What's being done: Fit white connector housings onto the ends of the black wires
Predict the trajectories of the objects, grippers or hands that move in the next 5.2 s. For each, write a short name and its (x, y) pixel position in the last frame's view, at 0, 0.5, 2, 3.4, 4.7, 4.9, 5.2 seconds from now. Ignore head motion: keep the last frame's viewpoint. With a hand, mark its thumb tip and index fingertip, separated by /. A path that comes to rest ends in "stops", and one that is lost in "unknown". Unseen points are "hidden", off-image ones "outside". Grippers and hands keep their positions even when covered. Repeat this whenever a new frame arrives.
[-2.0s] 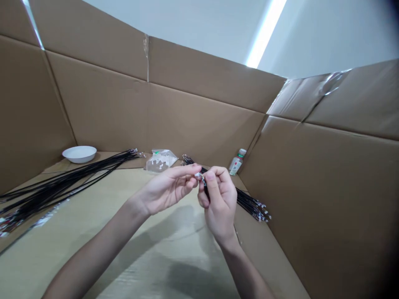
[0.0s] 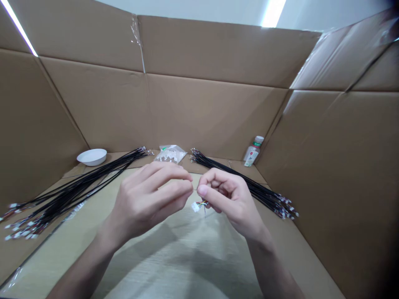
black cable with white connector: (204, 203) (202, 198) (204, 200) (201, 193) (195, 200) (190, 192) (191, 193)
left hand: (183, 192)/(195, 193) (197, 193)/(195, 217) (196, 195)/(198, 197) (191, 188)/(192, 191) (187, 192)/(190, 192) (186, 187)/(188, 188) (187, 186)/(189, 187)
right hand: (193, 193)/(201, 196) (200, 178)/(204, 190) (201, 188)/(208, 192) (215, 174)/(210, 172) (193, 192)/(195, 196) (192, 189)/(200, 179) (193, 187)/(206, 175)

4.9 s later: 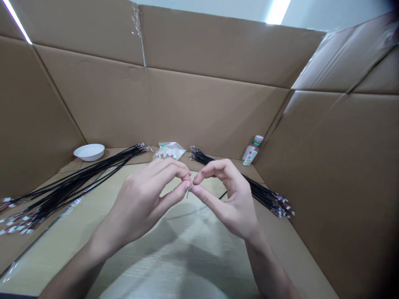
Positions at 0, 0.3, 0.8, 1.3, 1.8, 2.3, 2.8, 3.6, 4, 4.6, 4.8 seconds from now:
black cable with white connector: (192, 189) (193, 190) (203, 197) (203, 198) (206, 204) (206, 204) (204, 198) (198, 185) (201, 189) (196, 187) (195, 190)
left hand: (187, 184)/(189, 185) (189, 183)/(191, 184) (193, 194)/(187, 196) (199, 195)/(196, 192) (200, 196)/(197, 194) (202, 195)/(196, 195) (196, 189)/(190, 192) (189, 177)/(185, 175) (182, 174)/(183, 171) (185, 184)/(188, 180) (181, 182)/(187, 180)
right hand: (194, 187)/(202, 176) (195, 185)/(209, 172) (204, 185)/(227, 174) (209, 201)/(210, 195) (213, 198)/(218, 185) (215, 195)/(218, 187) (211, 191)/(210, 199) (200, 183)/(210, 169) (192, 181)/(191, 178) (190, 183)/(187, 175) (188, 188)/(185, 176)

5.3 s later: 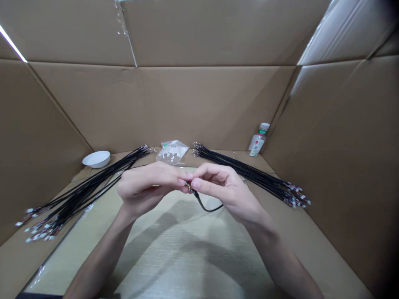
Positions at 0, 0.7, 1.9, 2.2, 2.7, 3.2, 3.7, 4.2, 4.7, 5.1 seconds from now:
black cable with white connector: (197, 196) (195, 188) (184, 190) (182, 193) (184, 194) (193, 194) (198, 196) (203, 195) (204, 196) (207, 199)
left hand: (184, 187)/(188, 184) (194, 184)/(183, 177) (177, 194)/(181, 191) (177, 190)/(179, 192) (179, 189)/(181, 189) (183, 190)/(187, 178) (192, 186)/(190, 185) (198, 183)/(195, 179) (197, 186)/(198, 186) (198, 189)/(200, 189)
right hand: (188, 182)/(187, 184) (198, 180)/(195, 189) (188, 189)/(186, 197) (181, 192)/(185, 195) (182, 188)/(186, 194) (190, 184)/(195, 191) (198, 188)/(203, 193) (204, 186)/(208, 193) (208, 192)/(210, 197) (210, 193)/(212, 198)

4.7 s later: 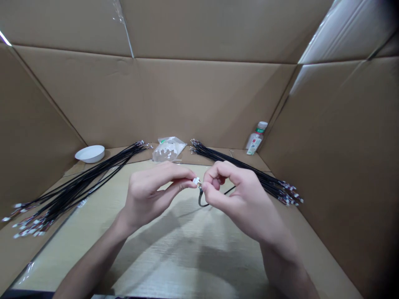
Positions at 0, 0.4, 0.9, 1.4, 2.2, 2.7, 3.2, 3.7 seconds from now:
black cable with white connector: (201, 194) (203, 196) (205, 195) (205, 195) (199, 194) (196, 194) (191, 187) (195, 192)
left hand: (193, 183)/(194, 183) (194, 186)/(197, 187) (195, 183)/(194, 183) (198, 182)/(195, 183) (194, 184)/(193, 183) (189, 181)/(190, 182) (186, 180)/(184, 180) (184, 177)/(181, 177)
right hand: (204, 189)/(206, 194) (207, 191)/(208, 196) (202, 181)/(208, 190) (205, 185)/(210, 192) (203, 182)/(203, 193) (198, 183)/(197, 187) (192, 177)/(192, 179) (189, 178)/(187, 186)

